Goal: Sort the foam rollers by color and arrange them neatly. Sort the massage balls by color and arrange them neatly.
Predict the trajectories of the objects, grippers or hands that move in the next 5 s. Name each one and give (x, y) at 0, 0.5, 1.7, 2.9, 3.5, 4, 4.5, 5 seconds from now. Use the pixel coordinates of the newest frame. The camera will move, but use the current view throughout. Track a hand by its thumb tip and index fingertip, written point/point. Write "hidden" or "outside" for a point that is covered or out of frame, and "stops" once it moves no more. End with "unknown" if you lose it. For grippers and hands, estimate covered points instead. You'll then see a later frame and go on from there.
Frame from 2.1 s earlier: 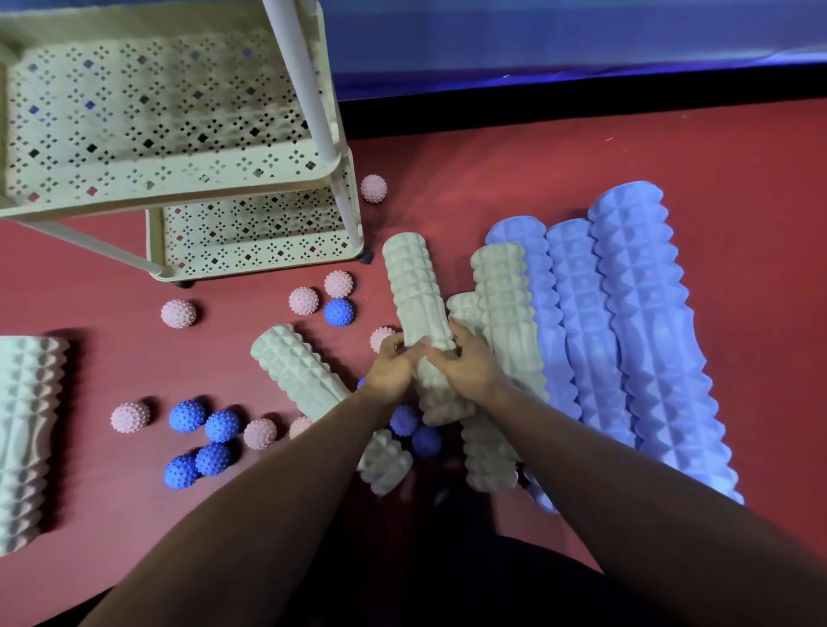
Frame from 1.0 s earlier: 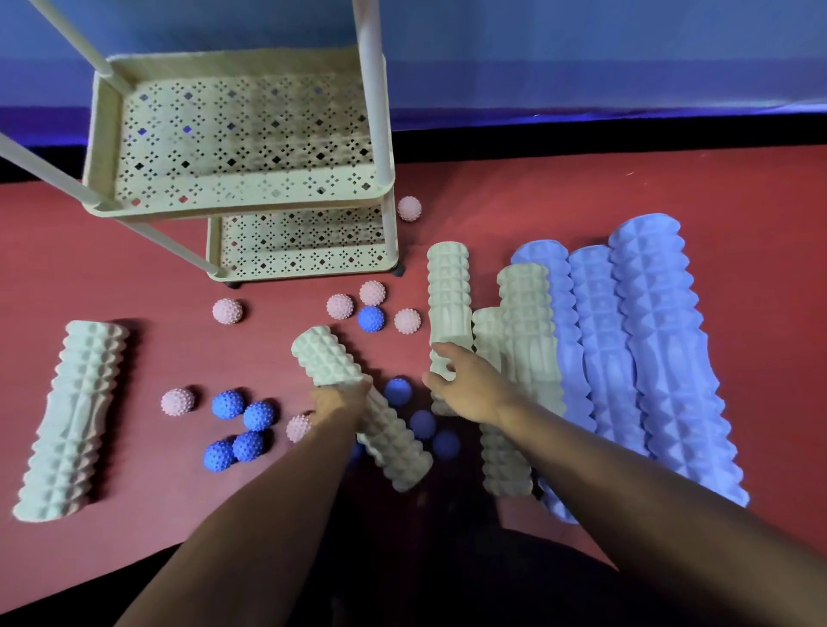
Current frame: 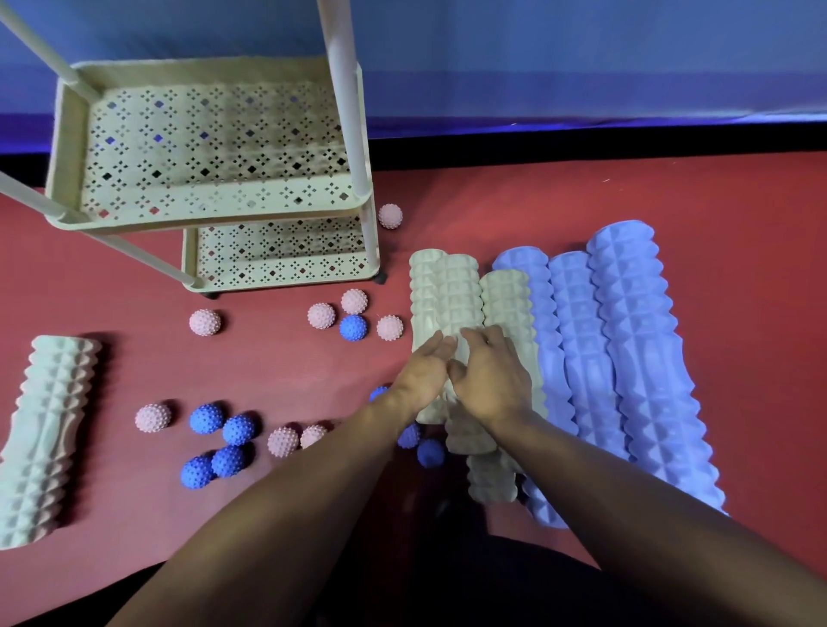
thick pale green foam roller: (41, 440) (41, 440) (114, 439) (534, 361) (507, 377) (502, 364) stops
left hand: (455, 334)/(445, 341) (300, 330)/(297, 322) (133, 456)/(96, 475) (429, 291)/(432, 229) (338, 324)/(326, 286) (304, 336)/(282, 279) (274, 307)/(255, 252) (324, 276)/(309, 254)
right hand: (450, 359)/(466, 332) (389, 335)/(396, 300) (236, 387)/(222, 336) (494, 382)/(513, 326) (470, 366)/(523, 362) (485, 326)/(504, 268) (430, 280)/(439, 219) (401, 231)/(393, 218)

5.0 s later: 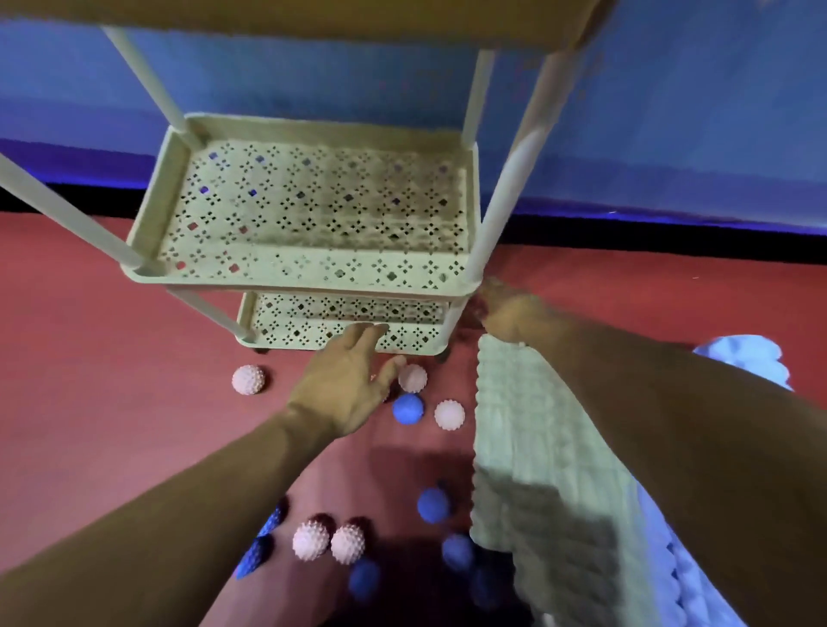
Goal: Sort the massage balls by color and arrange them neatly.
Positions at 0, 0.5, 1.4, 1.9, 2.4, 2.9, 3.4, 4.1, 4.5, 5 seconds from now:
pink spiky massage ball: hidden hidden hidden hidden outside (325, 507) (338, 495) stops
blue spiky massage ball: (208, 564) (208, 564) (208, 564) (208, 564) (208, 564) (208, 564) (208, 564) (220, 555) (216, 558) (268, 557)
blue spiky massage ball: (241, 555) (241, 555) (241, 555) (241, 555) (241, 555) (241, 555) (241, 555) (243, 558) (243, 555) (283, 548)
blue spiky massage ball: (434, 504) (434, 504) (434, 504) (434, 504) (434, 504) (434, 504) (434, 504) (360, 475) (362, 467) (359, 467)
blue spiky massage ball: (457, 551) (457, 551) (457, 551) (457, 551) (456, 547) (455, 544) (454, 541) (359, 519) (365, 507) (374, 499)
blue spiky massage ball: (487, 586) (487, 586) (487, 586) (487, 586) hidden hidden hidden hidden hidden (401, 518)
left hand: (399, 358)/(382, 327) (388, 365)/(373, 349) unknown
right hand: (479, 310)/(468, 294) (477, 318)/(476, 318) unknown

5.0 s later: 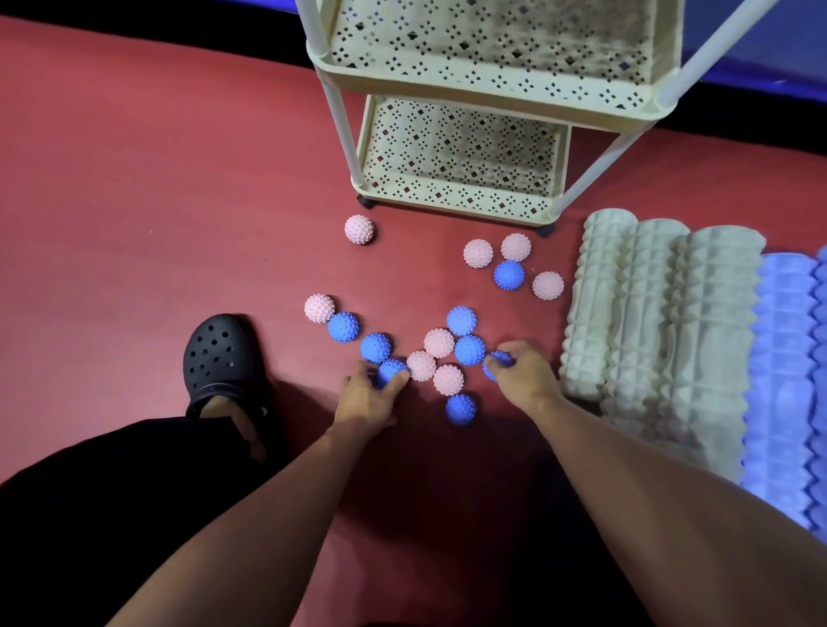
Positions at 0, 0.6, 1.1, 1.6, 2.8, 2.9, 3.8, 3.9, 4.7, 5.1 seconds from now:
pink spiky massage ball: (359, 229) (359, 229) (359, 229) (359, 229) (359, 229) (359, 229) (369, 248) (384, 266) (385, 317) (385, 315)
pink spiky massage ball: (478, 253) (478, 253) (478, 253) (478, 253) (478, 253) (478, 253) (478, 253) (478, 253) (485, 245) (520, 252)
pink spiky massage ball: (516, 247) (516, 247) (516, 247) (511, 258) (507, 297) (514, 320) (508, 361) (501, 351) (519, 291) (519, 291)
pink spiky massage ball: (548, 286) (548, 286) (530, 302) (512, 319) (533, 371) (533, 371) (533, 371) (529, 358) (534, 368) (534, 368)
pink spiky massage ball: (319, 308) (319, 308) (331, 307) (344, 307) (416, 301) (428, 309) stops
blue spiky massage ball: (509, 275) (509, 275) (509, 275) (507, 286) (494, 317) stops
blue spiky massage ball: (342, 327) (342, 327) (345, 329) (364, 330) (411, 338) stops
blue spiky massage ball: (377, 380) (395, 377) (389, 400) stops
blue spiky massage ball: (393, 374) (429, 405) stops
blue spiky massage ball: (498, 365) (479, 380) stops
left hand: (406, 372)/(382, 369) (411, 380)/(392, 395) (363, 284)/(326, 270) (367, 308)/(355, 299) (426, 308)/(417, 290) (437, 311)/(430, 293) (379, 250)/(368, 237) (392, 271)/(386, 255) (394, 309)/(392, 305) (393, 312)/(389, 304)
right hand: (488, 360)/(497, 352) (495, 358)/(503, 346) (487, 275)/(518, 224) (496, 291)/(498, 254) (508, 309)/(509, 279) (513, 332)/(522, 306) (520, 395)/(510, 340) (516, 373)/(511, 332) (459, 250)/(476, 226) (535, 266)/(521, 243)

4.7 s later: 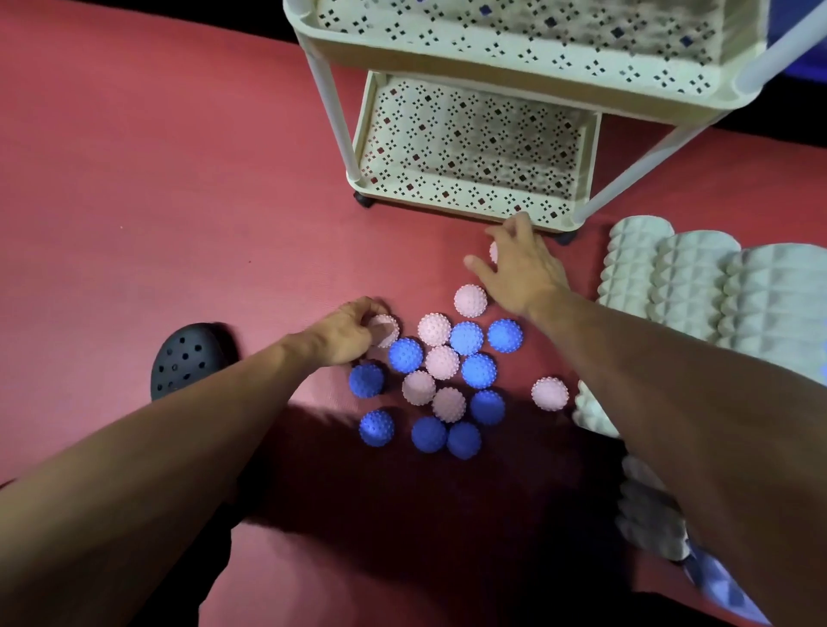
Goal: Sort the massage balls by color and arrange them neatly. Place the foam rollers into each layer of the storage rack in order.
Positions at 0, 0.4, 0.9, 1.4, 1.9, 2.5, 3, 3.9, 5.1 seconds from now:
pink spiky massage ball: (498, 252) (537, 262) (525, 367) (508, 377) stops
pink spiky massage ball: (549, 393) (549, 393) (538, 399) (527, 405) (517, 412) stops
blue spiky massage ball: (366, 379) (366, 379) (366, 379) (382, 385) (387, 379) stops
left hand: (391, 323)/(389, 317) (390, 327)/(386, 316) (400, 325)/(386, 305) (403, 327)/(380, 309) (399, 340)/(377, 308) (585, 481)/(508, 345) unknown
right hand: (468, 259)/(487, 230) (554, 278)/(538, 251) (519, 361)/(540, 361) (498, 382)/(517, 362) (535, 384)/(547, 359) outside unknown

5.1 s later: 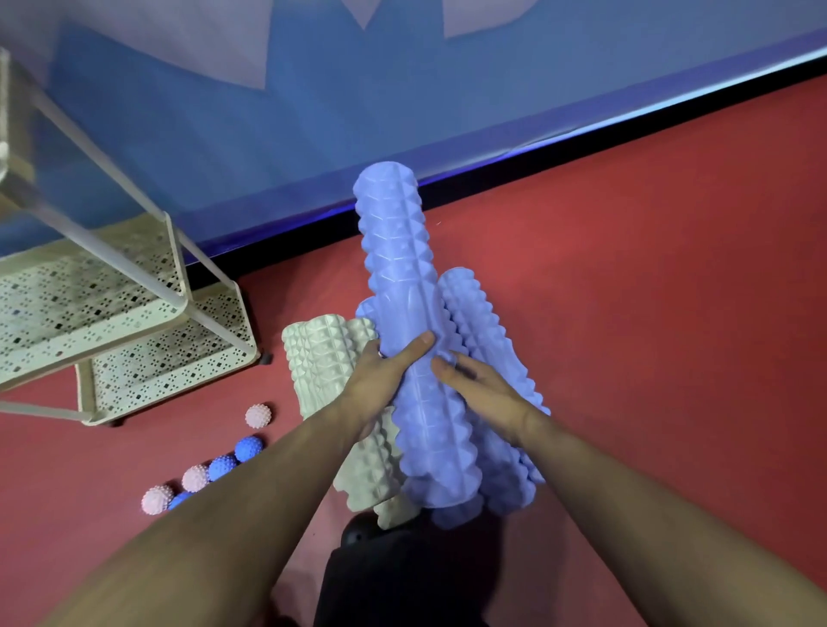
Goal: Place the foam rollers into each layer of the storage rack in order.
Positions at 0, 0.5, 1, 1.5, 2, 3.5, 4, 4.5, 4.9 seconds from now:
long blue foam roller: (415, 334) (394, 328) (390, 341) (259, 341) hidden outside outside (4, 398) (56, 360)
long blue foam roller: (498, 356) (498, 364) (510, 372) (492, 316) (318, 394) (248, 461) (302, 348) (284, 306) (294, 300)
left hand: (433, 336)/(421, 341) (409, 329)/(405, 339) (401, 341)/(397, 351) (303, 342)/(269, 333) outside outside (61, 468)/outside (131, 399)/(88, 371) (159, 365)/(134, 355)
right hand: (429, 360)/(421, 363) (479, 384)/(523, 358) (489, 381)/(536, 379) (472, 335)/(516, 317) (272, 429)/(391, 313) (244, 467)/(296, 418) (259, 345)/(346, 331) (265, 310)/(325, 294) (271, 306)/(336, 282)

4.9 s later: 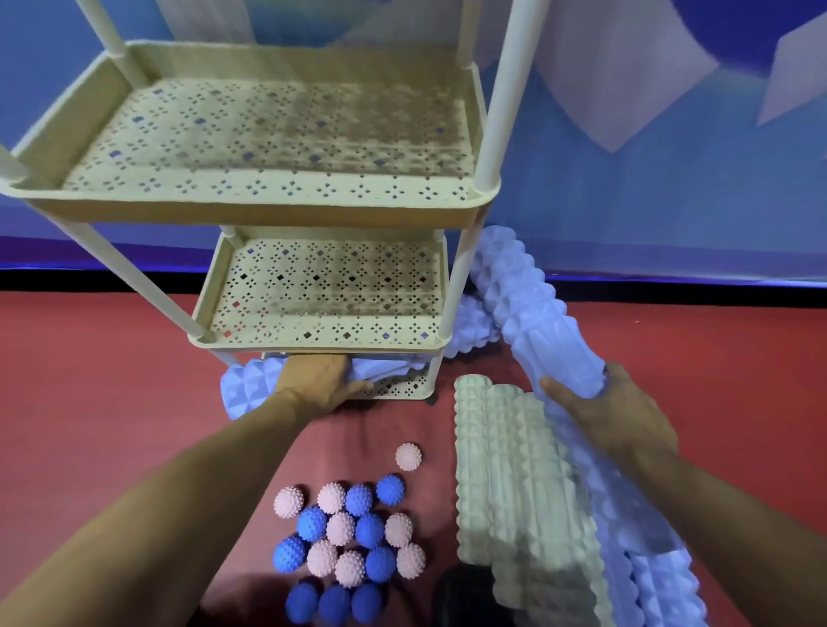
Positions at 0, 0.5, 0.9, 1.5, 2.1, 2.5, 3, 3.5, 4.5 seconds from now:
long blue foam roller: (355, 362) (389, 364) (312, 472) stops
long blue foam roller: (570, 381) (578, 385) (615, 418) outside (137, 495) (129, 483) (230, 576) (301, 554) (363, 451)
left hand: (376, 380)/(341, 353) (365, 357)/(357, 335) (328, 414)/(308, 364) (261, 539)/(226, 436) (204, 604)/(208, 456) (197, 578)/(135, 425) (231, 626)/(265, 480) (293, 592)/(324, 472) (217, 474)/(214, 414)
right hand: (545, 378)/(595, 370) (556, 384)/(602, 377) (586, 422)/(636, 409) outside/(766, 514) outside/(313, 454) (264, 547)/(417, 347) outside outside/(424, 561) (407, 507)/(449, 485)

